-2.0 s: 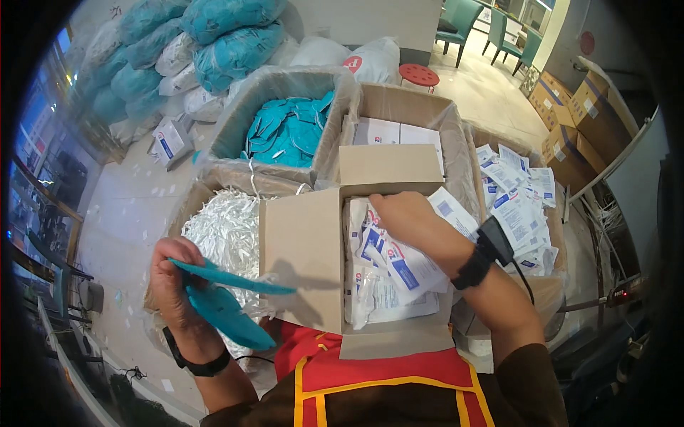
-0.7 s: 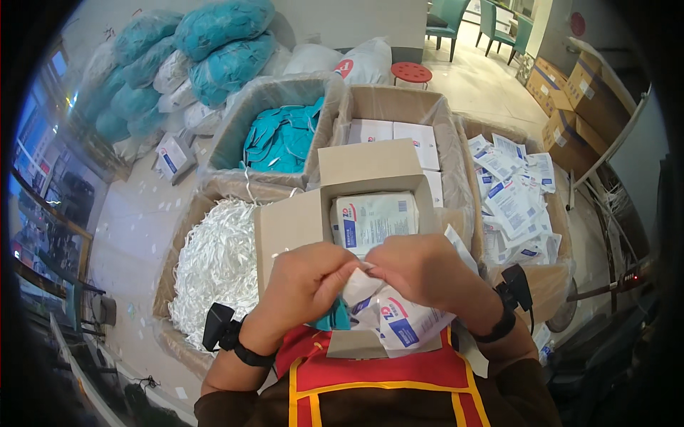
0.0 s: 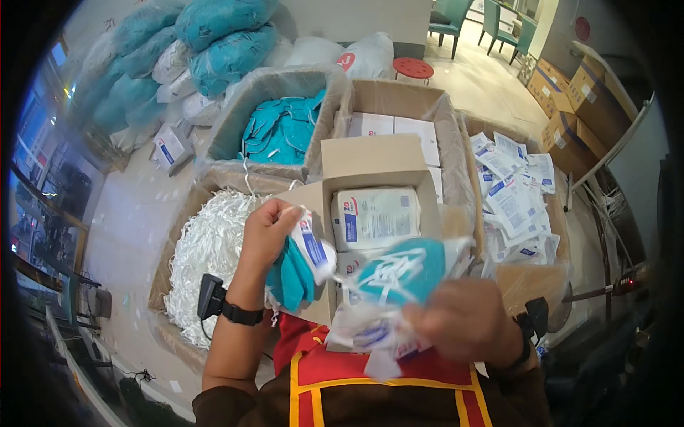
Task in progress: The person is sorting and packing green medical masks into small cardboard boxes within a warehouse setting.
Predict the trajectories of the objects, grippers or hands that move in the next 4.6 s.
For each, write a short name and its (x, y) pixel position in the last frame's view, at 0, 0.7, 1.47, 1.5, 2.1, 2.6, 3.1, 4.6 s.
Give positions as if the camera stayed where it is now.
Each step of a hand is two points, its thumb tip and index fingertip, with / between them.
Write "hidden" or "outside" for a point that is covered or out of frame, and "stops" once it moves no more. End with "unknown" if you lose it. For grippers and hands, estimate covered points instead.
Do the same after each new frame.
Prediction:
stack of teal masks with white straps: (291, 275) (328, 336) (332, 320) (332, 320) (314, 323) (312, 307) (224, 283) (297, 277)
bunch of white printed mask wrappers: (390, 315) (388, 327) (392, 311) (392, 310) (400, 302) (407, 298) (400, 269) (414, 288)
left hand: (296, 208)/(293, 209) (359, 303)/(375, 281) (350, 282)/(348, 258) (350, 281)/(346, 256) (342, 292)/(344, 276) (320, 257)/(314, 239) (193, 246)/(194, 234) (305, 238)/(302, 227)
right hand: (414, 334)/(414, 328) (385, 320)/(393, 307) (378, 277)/(383, 263) (378, 277)/(383, 263) (389, 267)/(395, 259) (411, 253)/(416, 252) (379, 227)/(385, 219) (389, 244)/(376, 211)

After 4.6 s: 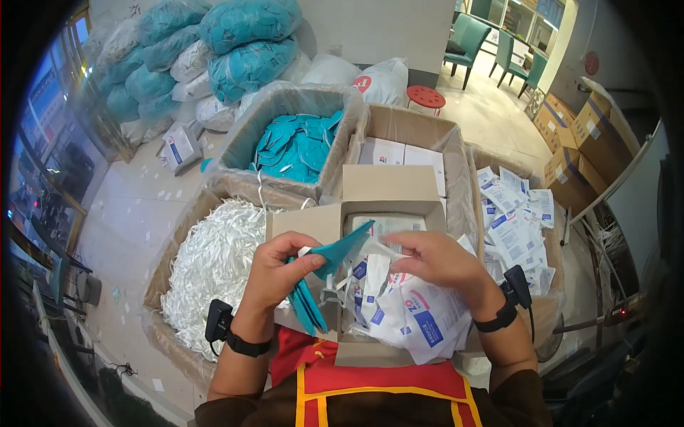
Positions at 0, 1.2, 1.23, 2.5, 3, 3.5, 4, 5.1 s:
stack of teal masks with white straps: (308, 294) (311, 298) (311, 295) (303, 309) (336, 322) (315, 286) (327, 341) (304, 275)
bunch of white printed mask wrappers: (417, 310) (412, 317) (412, 318) (420, 317) (419, 327) (380, 318) (405, 326) (525, 239)
left hand: (318, 258)/(315, 246) (320, 252)/(320, 231) (316, 248)/(316, 230) (326, 274)/(317, 255) (364, 281)/(354, 279) (328, 229)/(319, 237) (361, 308)/(380, 288) (284, 258)/(280, 247)
right hand: (396, 268)/(385, 237) (390, 282)/(385, 270) (391, 282)/(386, 270) (387, 277)/(386, 270) (390, 296)/(382, 287) (404, 362)/(398, 357) (418, 321)/(409, 310) (562, 219)/(560, 222)

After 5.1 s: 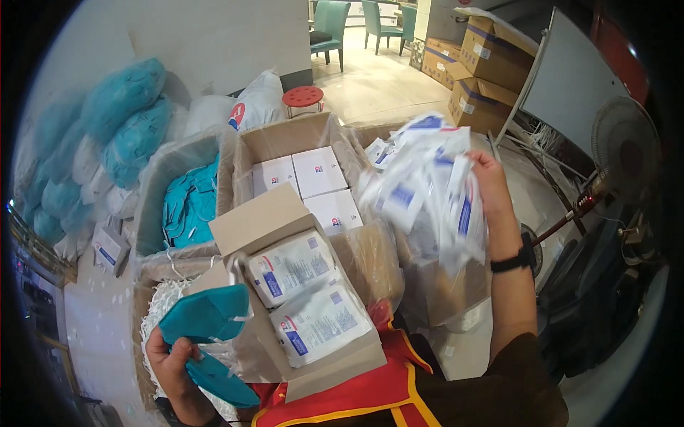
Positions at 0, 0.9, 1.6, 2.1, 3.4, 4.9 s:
stack of teal masks with white straps: (212, 344) (249, 331) (246, 319) (261, 327) (242, 320) (272, 250)
bunch of white printed mask wrappers: (433, 197) (415, 229) (423, 222) hidden hidden hidden
left hand: (184, 339)/(184, 327) (232, 324)/(227, 316) (225, 315)/(220, 311) (259, 313)/(253, 308) (183, 277)/(198, 266) (194, 306)/(193, 295)
right hand: (466, 158)/(465, 162) (421, 260)/(414, 238) (432, 246)/(435, 237) (305, 283)/(293, 259) (268, 341)/(236, 300) (282, 260)/(269, 215)

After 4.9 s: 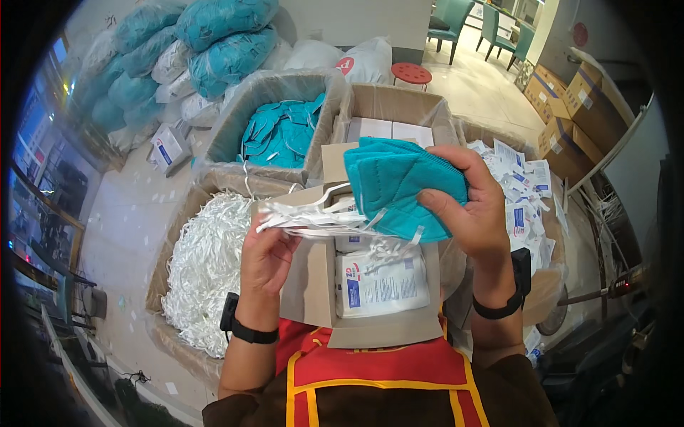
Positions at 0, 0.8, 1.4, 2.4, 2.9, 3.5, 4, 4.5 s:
stack of teal masks with white straps: (401, 190) (371, 232) (371, 237) (240, 191) (273, 294) (360, 322) stops
left hand: (275, 219)/(277, 208) (349, 288)/(334, 176) (388, 289)/(380, 222) (219, 214)/(261, 185) (278, 278)/(311, 262) (337, 313)/(348, 296) stops
right hand: (421, 199)/(427, 154) (404, 254)/(403, 184) (392, 249)/(390, 190) (377, 274)/(371, 272) (389, 265)/(383, 257) (392, 304)/(372, 277) (390, 301)/(376, 291) (389, 283)/(378, 285)

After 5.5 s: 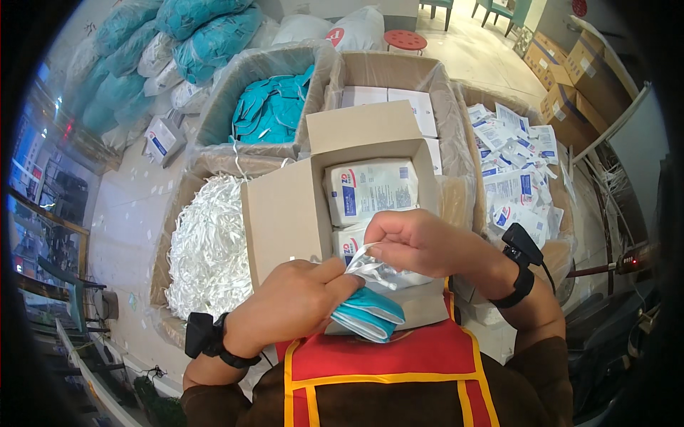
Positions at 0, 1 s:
stack of teal masks with white straps: (366, 312) (345, 316)
left hand: (335, 305)/(352, 286) (323, 307)/(337, 288)
right hand: (372, 255)/(371, 256) (424, 267)/(430, 266)

